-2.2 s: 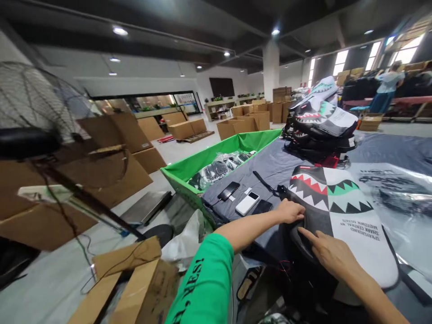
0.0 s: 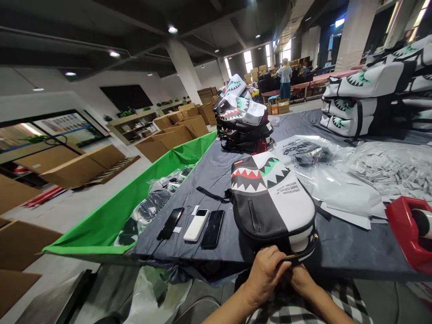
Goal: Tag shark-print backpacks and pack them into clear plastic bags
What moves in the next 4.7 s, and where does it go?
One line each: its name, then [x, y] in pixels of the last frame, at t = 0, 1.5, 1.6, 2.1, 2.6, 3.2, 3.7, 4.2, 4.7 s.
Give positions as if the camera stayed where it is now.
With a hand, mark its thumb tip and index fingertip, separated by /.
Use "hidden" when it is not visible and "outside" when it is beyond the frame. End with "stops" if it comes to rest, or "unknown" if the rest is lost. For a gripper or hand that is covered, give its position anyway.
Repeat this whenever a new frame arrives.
shark-print backpack: [271, 205] [264, 205] [264, 205] [264, 205] [260, 201] [263, 201] [264, 202] stops
translucent white wrapping sheet: hidden [329, 253] [320, 253] [275, 272] [263, 256] [297, 263] [296, 252] [283, 262] [282, 262]
left hand: [291, 266]/[289, 263] [317, 259]/[322, 270] [309, 263]/[314, 285] [262, 263]/[267, 268] [251, 267]/[254, 266] [273, 264]/[277, 263] [278, 265]/[278, 267] [268, 269]/[272, 265] [271, 272]/[267, 266]
right hand: [277, 263]/[281, 277] [319, 288]/[310, 286] [317, 302]/[309, 288] [287, 261]/[290, 263] [282, 253]/[275, 256] [313, 263]/[321, 267] [308, 231]/[315, 236] [301, 256]/[294, 253] [302, 249]/[297, 257]

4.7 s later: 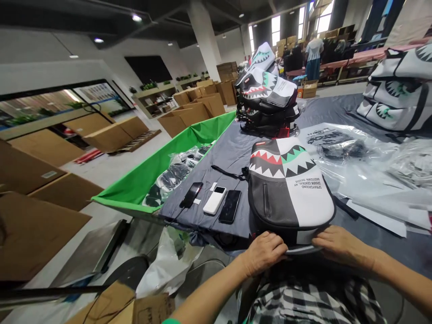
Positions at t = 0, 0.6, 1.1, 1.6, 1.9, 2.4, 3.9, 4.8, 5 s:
translucent white wrapping sheet: [300, 249] [300, 233] [300, 234] [303, 239] [298, 240] [299, 244] [302, 250] [317, 250] [318, 250]
left hand: [287, 256]/[284, 250] [276, 223]/[277, 230] [277, 238]/[277, 238] [286, 245]/[284, 243] [278, 238]/[281, 242] [285, 241]/[284, 229] [287, 257]/[279, 253] [309, 258]/[299, 259] [311, 258]/[303, 268]
right hand: [324, 242]/[318, 248] [322, 232]/[315, 231] [320, 233]/[318, 238] [324, 234]/[319, 240] [318, 237]/[311, 241] [320, 241]/[312, 236] [315, 237]/[320, 248] [331, 246]/[331, 241] [327, 235]/[326, 240]

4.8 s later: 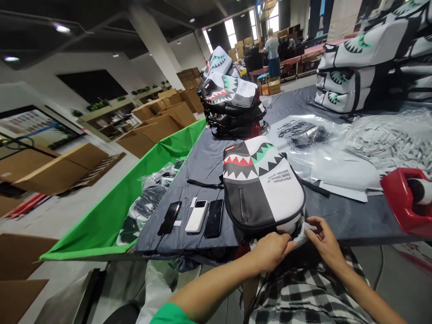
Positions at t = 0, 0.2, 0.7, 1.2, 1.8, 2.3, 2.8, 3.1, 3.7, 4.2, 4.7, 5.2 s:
translucent white wrapping sheet: [300, 236] [301, 236] [302, 232] [286, 239] [303, 220] [310, 226] [310, 226] [308, 218] [307, 217] [308, 220] [307, 217] [307, 216]
left hand: [295, 246]/[288, 249] [296, 246]/[292, 257] [296, 248]/[291, 248] [275, 242]/[275, 242] [297, 220]/[302, 232] [307, 234]/[307, 245] [299, 239]/[304, 242] [300, 231]/[305, 236] [303, 231]/[306, 229] [312, 242]/[308, 233] [304, 228]/[306, 228] [302, 230]/[307, 228]
right hand: [310, 229]/[310, 224] [305, 220]/[307, 224] [311, 212]/[307, 220] [298, 233]/[290, 233] [306, 232]/[294, 229] [322, 228]/[317, 216] [302, 209]/[307, 215] [349, 203]/[350, 202] outside [336, 229]/[333, 238] [305, 232]/[300, 235] [301, 229]/[299, 232]

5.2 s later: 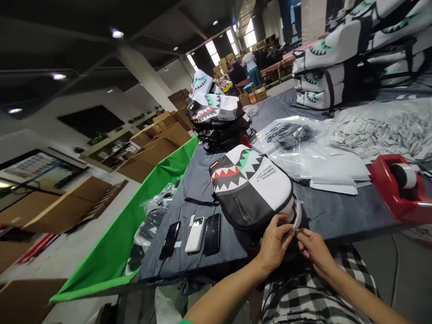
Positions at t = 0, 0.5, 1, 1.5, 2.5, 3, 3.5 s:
shark-print backpack: [252, 191] [253, 189] [254, 191] [255, 193] [258, 190] [268, 192] [253, 203]
translucent white wrapping sheet: [297, 217] [297, 219] [288, 232] [285, 239] [287, 235] [266, 255] [251, 252]
left hand: [293, 232]/[298, 229] [294, 232]/[297, 227] [264, 239]/[273, 240] [262, 248]/[265, 249] [226, 215]/[222, 211] [281, 231]/[290, 223] [247, 253]/[244, 242]
right hand: [292, 231]/[293, 234] [301, 231]/[301, 233] [287, 234]/[284, 236] [281, 239]/[281, 245] [289, 196]/[294, 197] unknown

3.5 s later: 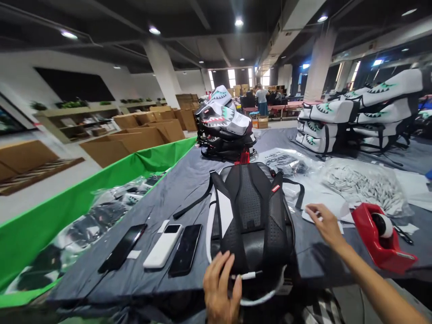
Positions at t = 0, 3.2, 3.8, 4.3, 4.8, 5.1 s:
shark-print backpack: [251, 221] [238, 215] stops
translucent white wrapping sheet: hidden [310, 296] [285, 291] [268, 279] stops
left hand: [232, 280]/[233, 265] [273, 267]/[280, 281] [282, 288]/[279, 288] [263, 270]/[262, 268] [262, 264]/[260, 265] [264, 268]/[262, 263]
right hand: [305, 210]/[305, 208] [301, 261]/[299, 260] [268, 265]/[273, 256] [270, 259]/[275, 259] [266, 272]/[267, 267] [271, 276]/[266, 268]

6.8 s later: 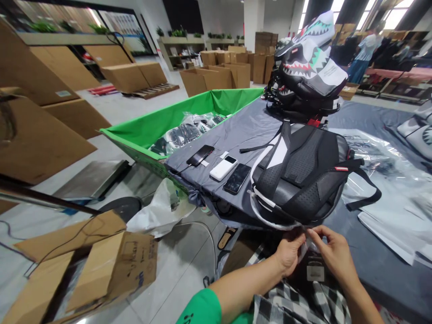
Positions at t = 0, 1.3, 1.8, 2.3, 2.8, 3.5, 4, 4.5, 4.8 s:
shark-print backpack: [300, 176] [300, 176] [300, 176] [300, 176] [300, 176] [304, 179] [309, 190] [314, 199] [317, 186]
left hand: [308, 232]/[309, 227] [310, 233]/[300, 227] [317, 237]/[307, 227] [308, 232]/[303, 227] [307, 231]/[301, 228] [309, 232]/[299, 226] unknown
right hand: [308, 229]/[309, 237] outside [313, 232]/[316, 239] [312, 231]/[314, 235] [310, 235]/[306, 233] [307, 229]/[322, 247] unknown

